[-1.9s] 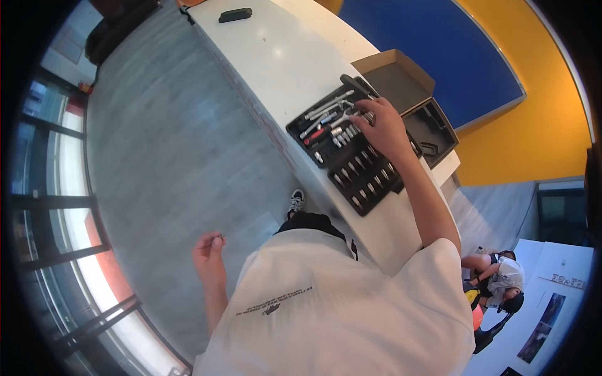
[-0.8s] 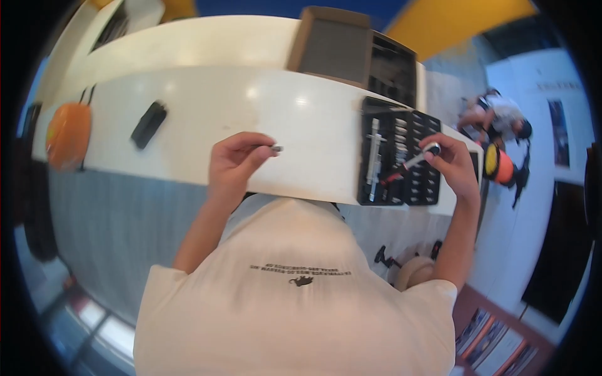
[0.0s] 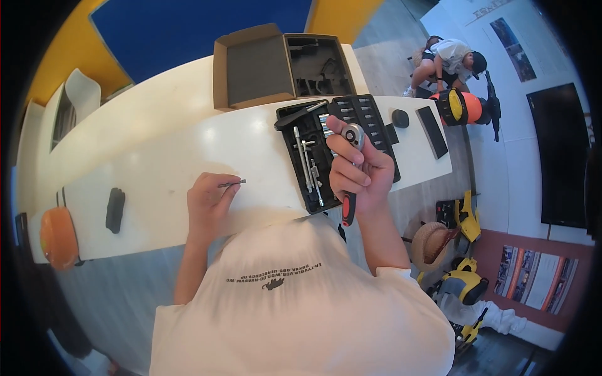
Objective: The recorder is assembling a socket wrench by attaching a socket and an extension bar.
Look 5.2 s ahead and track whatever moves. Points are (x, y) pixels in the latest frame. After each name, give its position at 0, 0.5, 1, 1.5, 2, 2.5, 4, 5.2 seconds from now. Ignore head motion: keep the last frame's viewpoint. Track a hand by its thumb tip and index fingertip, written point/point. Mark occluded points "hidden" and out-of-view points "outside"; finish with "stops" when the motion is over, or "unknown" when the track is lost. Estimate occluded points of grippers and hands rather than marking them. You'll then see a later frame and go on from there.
ratchet wrench with red and black handle: (351, 174) (330, 217) (349, 218) (359, 205) (345, 205) (346, 204) (344, 211) (348, 213)
dark slim hex bit bar: (232, 183) (232, 185) (223, 181) (216, 184) (211, 187) (212, 186) (222, 182) (225, 181)
left hand: (235, 187)/(235, 179) (230, 189)/(233, 182) (224, 183)/(226, 178) (220, 184)/(220, 178) (218, 184)/(216, 180) (217, 184)/(216, 179) (226, 180)/(224, 176) (229, 181)/(227, 174)
right hand: (364, 132)/(328, 115) (323, 197)/(312, 186) (341, 211)/(331, 196) (349, 200)/(346, 192) (342, 209)/(334, 197) (341, 207)/(333, 196) (337, 217)/(324, 204) (336, 210)/(327, 196)

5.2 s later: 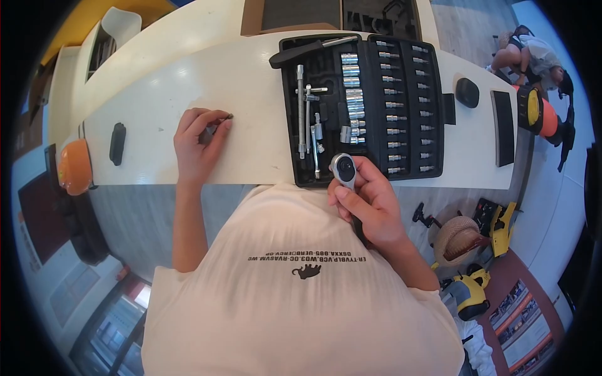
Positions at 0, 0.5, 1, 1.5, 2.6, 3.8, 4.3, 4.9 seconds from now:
ratchet wrench with red and black handle: (353, 197) (353, 194) (349, 189) (359, 180) (375, 193) (433, 185) (473, 159) (472, 158)
left hand: (225, 121)/(223, 113) (226, 120)/(222, 115) (227, 119)/(224, 114) (232, 125)/(225, 115) (302, 86)/(311, 66) (334, 105)/(336, 90) (225, 123)/(214, 107) (219, 117)/(217, 114)
right hand: (337, 189)/(333, 167) (335, 190)/(336, 169) (331, 191)/(339, 165) (343, 181)/(354, 159) (363, 199)/(373, 179) (421, 189)/(430, 169) (467, 151)/(471, 143) (449, 145)/(456, 129)

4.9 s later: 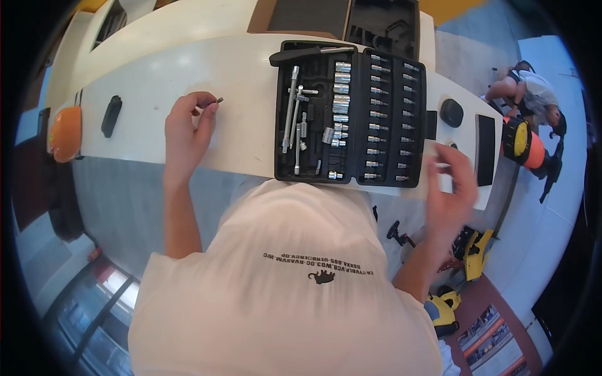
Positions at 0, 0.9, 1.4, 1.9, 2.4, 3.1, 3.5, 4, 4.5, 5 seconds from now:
dark slim hex bit bar: (213, 103) (217, 113) (224, 115) (239, 147) (216, 137) (226, 134) (232, 126) stops
small chrome socket: (339, 143) (347, 143) (340, 152) (272, 152) (252, 141) (260, 138) (357, 146) stops
left hand: (213, 105)/(212, 101) (227, 121)/(229, 110) (231, 125)/(232, 113) (242, 151)/(235, 145) (231, 141)/(217, 128) (237, 140)/(228, 124) (243, 132)/(239, 119) stops
right hand: (428, 159)/(437, 145) (357, 155)/(360, 141) (345, 159)/(347, 151) (283, 156)/(280, 144) (262, 146)/(255, 135) (265, 142)/(261, 132) (362, 153)/(364, 146) (359, 153)/(359, 144) (352, 142)/(362, 135) (359, 138)/(363, 135)

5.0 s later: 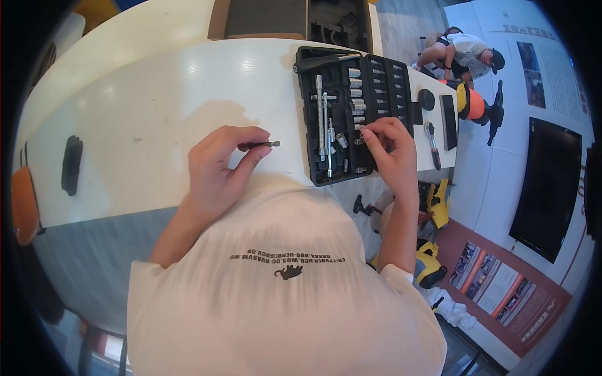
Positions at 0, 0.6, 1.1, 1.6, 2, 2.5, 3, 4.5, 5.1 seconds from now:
dark slim hex bit bar: (264, 144) (266, 145) (311, 161) (307, 163) (297, 160) (301, 163) (299, 151) (317, 157) (313, 153)
small chrome socket: (362, 133) (356, 140) (322, 163) (314, 162) (306, 162) (309, 162) (315, 155) (322, 154) (319, 151)
left hand: (262, 149)/(262, 135) (265, 149)/(265, 136) (297, 168)/(298, 157) (296, 166)/(298, 157) (290, 164)/(293, 149) (294, 167)/(295, 153) (291, 155)/(288, 141) (306, 164)/(307, 158) (304, 164)/(299, 158)
right hand: (364, 134)/(365, 130) (352, 145)/(358, 134) (321, 169)/(325, 151) (310, 168)/(316, 152) (306, 167)/(311, 153) (304, 167)/(310, 154) (301, 161)/(309, 143) (318, 158)/(322, 135) (318, 156)/(322, 138)

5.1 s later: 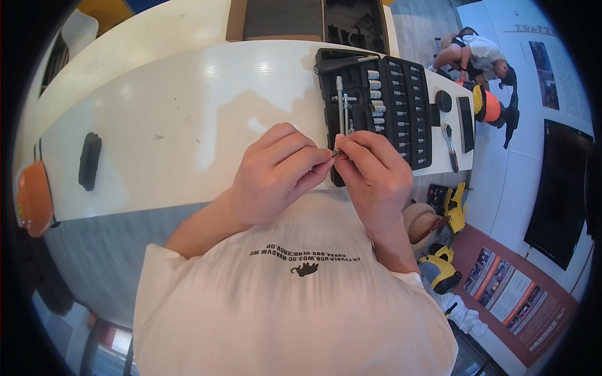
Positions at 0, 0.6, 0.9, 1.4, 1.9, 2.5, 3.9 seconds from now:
dark slim hex bit bar: (334, 153) (331, 157) (330, 159) (319, 158) (301, 146) (302, 149) (307, 152)
small chrome socket: (340, 151) (356, 149) (347, 155) (332, 160) (463, 139) (454, 132) (467, 141)
left hand: (325, 164)/(321, 158) (323, 163)/(322, 150) (324, 164)/(324, 153) (312, 162)/(314, 153) (293, 149)/(294, 141) (295, 152)/(298, 146) (298, 155)/(302, 148)
right hand: (338, 156)/(343, 138) (350, 155)/(352, 135) (337, 164)/(341, 145) (325, 168)/(326, 149) (455, 135)/(458, 134) (451, 135)/(454, 127) (463, 145)/(463, 131)

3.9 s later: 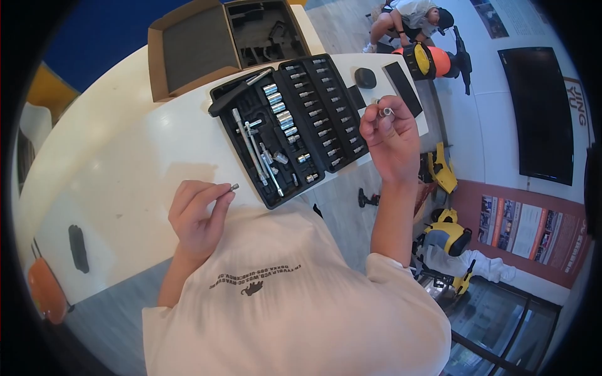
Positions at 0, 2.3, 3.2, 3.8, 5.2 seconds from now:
small chrome socket: (387, 112) (296, 139) (298, 154) stops
small chrome socket: (293, 138) (293, 138) (293, 138) (272, 163) (245, 176)
right hand: (385, 118)/(381, 103) (306, 138)/(305, 129) (304, 142)/(302, 134) (274, 170)/(267, 157) (244, 183)/(242, 172)

